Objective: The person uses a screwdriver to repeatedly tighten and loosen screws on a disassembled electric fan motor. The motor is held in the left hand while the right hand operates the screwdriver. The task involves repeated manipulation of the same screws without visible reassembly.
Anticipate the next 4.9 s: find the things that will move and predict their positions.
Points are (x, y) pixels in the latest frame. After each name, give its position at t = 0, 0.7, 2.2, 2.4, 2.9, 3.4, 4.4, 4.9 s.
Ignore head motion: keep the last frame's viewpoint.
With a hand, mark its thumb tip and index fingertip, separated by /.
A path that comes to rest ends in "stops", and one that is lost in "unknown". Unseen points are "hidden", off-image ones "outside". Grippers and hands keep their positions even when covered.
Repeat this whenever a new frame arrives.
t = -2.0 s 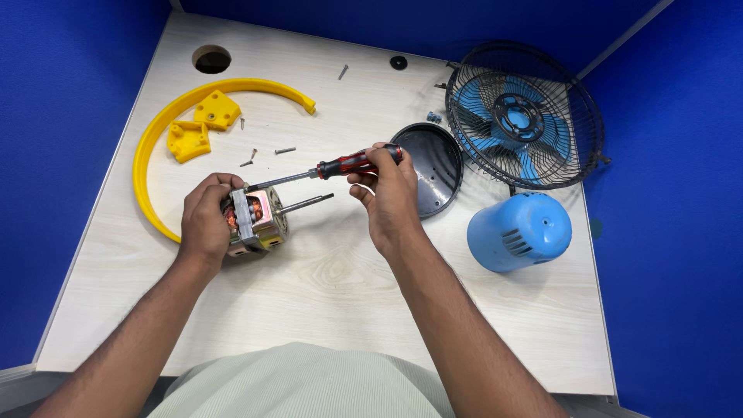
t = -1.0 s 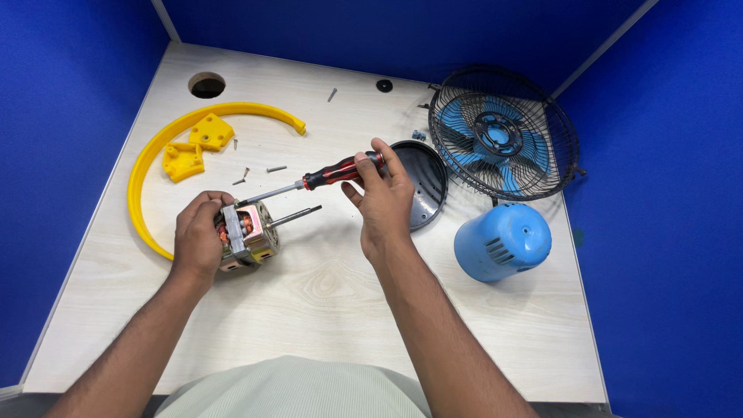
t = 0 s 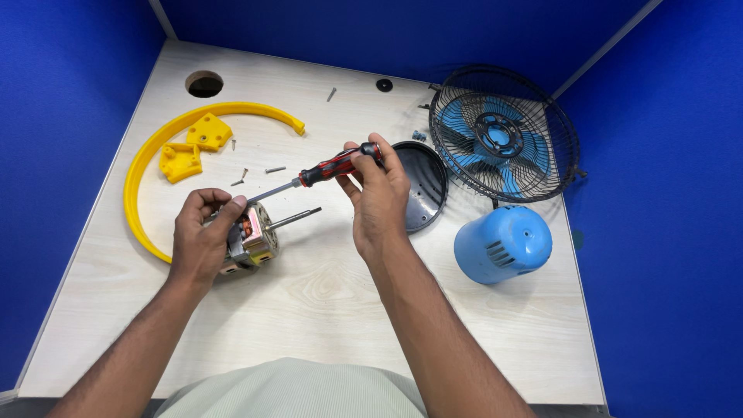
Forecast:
red and black screwdriver: (311, 176) (312, 181) (308, 199) (308, 194) (304, 199) (307, 197) (292, 220) (319, 187)
metal fan motor with shaft: (243, 237) (242, 237) (239, 240) (237, 242) (235, 250) (236, 243) (229, 247) (226, 245)
left hand: (240, 198)/(231, 200) (248, 206)/(238, 207) (260, 225)/(253, 216) (269, 225)/(253, 222) (265, 202)/(268, 202) (271, 202)/(272, 212) (253, 220)/(272, 210) (280, 223)/(251, 157)
right hand: (357, 155)/(371, 134) (369, 159)/(375, 141) (333, 177)/(334, 177) (336, 199)/(328, 159) (336, 208)/(326, 186) (344, 203)/(345, 187) (337, 199)/(338, 181) (360, 180)/(378, 167)

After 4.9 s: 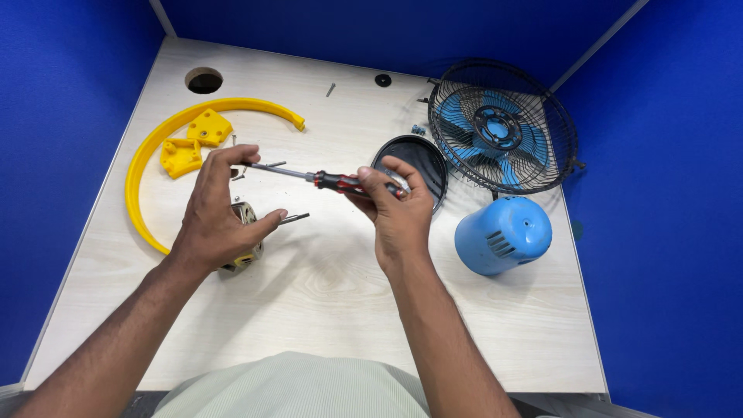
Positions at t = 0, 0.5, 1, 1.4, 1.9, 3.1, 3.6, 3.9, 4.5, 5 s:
red and black screwdriver: (323, 180) (318, 195) (304, 201) (302, 198) (298, 183) (305, 192) (300, 204) (303, 197) stops
metal fan motor with shaft: (229, 236) (231, 237) (228, 240) (228, 239) (227, 239) (205, 235) stops
left hand: (282, 215)/(255, 148) (204, 203)/(174, 142) (173, 189)/(165, 152) (163, 190)/(156, 156) (266, 195)/(267, 188) (276, 214)/(286, 190) (284, 217)/(284, 213) (290, 203)/(290, 200) (287, 213)/(286, 194) (293, 203)/(291, 171)
right hand: (364, 173)/(381, 161) (366, 170)/(365, 172) (343, 172)/(346, 173) (338, 166)/(342, 164) (326, 157)/(349, 148) (341, 180)/(353, 168) (354, 187)/(347, 184) (355, 184)/(366, 174) (352, 192)/(356, 180) (345, 183)/(356, 172)

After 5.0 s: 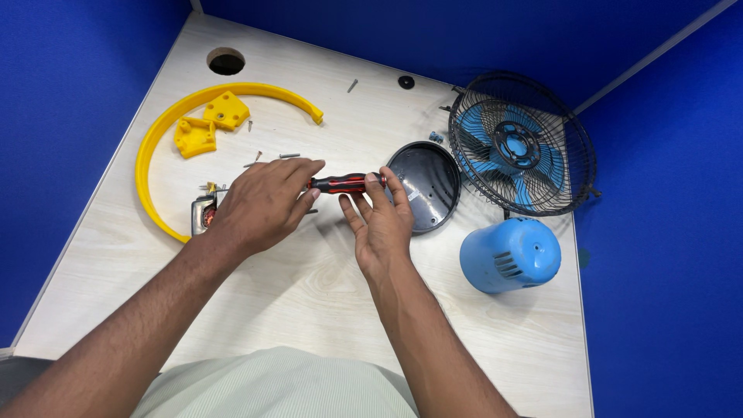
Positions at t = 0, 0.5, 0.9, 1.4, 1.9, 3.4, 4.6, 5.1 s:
red and black screwdriver: (323, 185) (330, 185) (321, 175) (316, 170) (323, 174) (320, 172) (313, 162) (314, 158)
metal fan motor with shaft: (229, 216) (229, 216) (229, 216) (245, 224) stops
left hand: (317, 195)/(318, 162) (305, 197)/(363, 175) (312, 202)/(333, 144) (276, 203)/(232, 157) (273, 203)/(243, 152) (270, 202)/(253, 172) stops
right hand: (370, 180)/(380, 170) (374, 183)/(380, 167) (357, 159)/(370, 147) (360, 153)/(378, 138) (371, 161)/(394, 148) (372, 156)/(379, 144) (365, 139)/(369, 130) (365, 134)/(379, 121)

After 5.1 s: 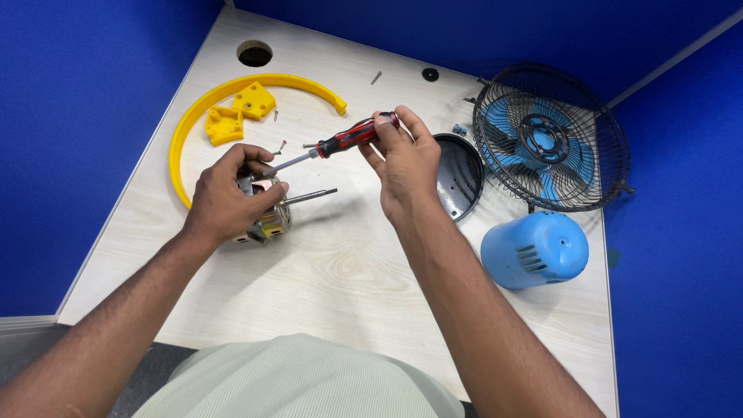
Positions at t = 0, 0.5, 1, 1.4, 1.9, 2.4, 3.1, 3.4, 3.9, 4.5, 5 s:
right hand: (380, 121)/(396, 109) (383, 119)/(392, 108) (387, 131)/(389, 120) (386, 130)/(389, 116) (383, 128)/(389, 122) (381, 134)/(398, 121) (389, 134)/(383, 133) (393, 132)/(390, 119) (393, 143)/(394, 129) (453, 109)/(408, 124) (388, 83)/(360, 76)

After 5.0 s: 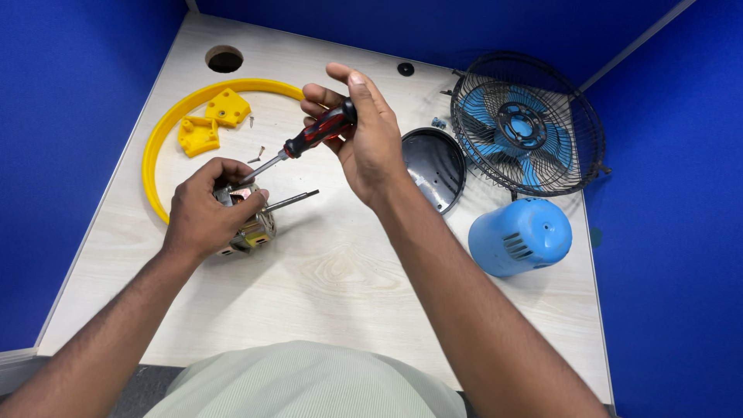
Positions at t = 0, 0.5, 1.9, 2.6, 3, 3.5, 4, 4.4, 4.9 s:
red and black screwdriver: (297, 145) (310, 163) (310, 184) (309, 198) stops
metal fan motor with shaft: (241, 216) (238, 223) (235, 228) (232, 228) stops
left hand: (266, 195)/(249, 180) (263, 209)/(253, 185) (255, 192)/(260, 198) stops
right hand: (361, 82)/(332, 76) (336, 132)/(338, 158) (362, 138)/(335, 177) (356, 151)/(328, 197) (323, 214)/(324, 184) (332, 208)/(334, 192) (339, 181)/(322, 194) (356, 147)/(336, 175) (332, 190)/(345, 161)

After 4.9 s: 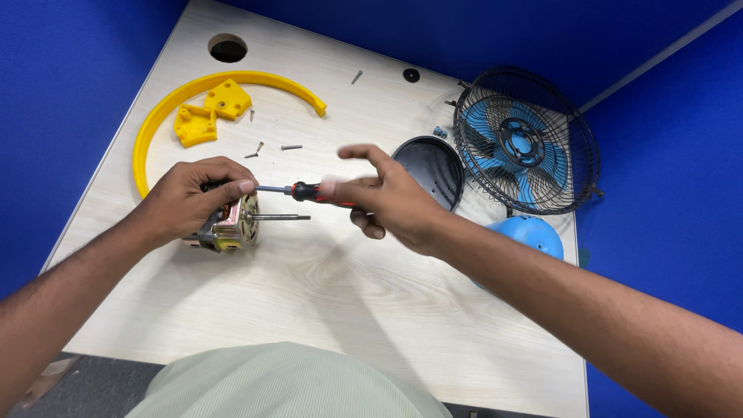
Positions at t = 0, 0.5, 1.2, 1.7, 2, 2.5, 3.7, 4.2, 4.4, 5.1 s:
left hand: (249, 188)/(255, 191) (247, 189)/(253, 192) (246, 182)/(251, 188) (247, 186)/(236, 147) (249, 190)/(231, 142) (248, 190)/(249, 167) (248, 190)/(251, 183) stops
right hand: (333, 190)/(347, 162) (329, 207)/(331, 165) (336, 172)/(331, 197) (326, 191)/(320, 173) (331, 208)/(326, 191) (336, 219)/(326, 195) (338, 219)/(324, 194) (339, 202)/(318, 185) (332, 182)/(336, 158) (335, 215)/(327, 192)

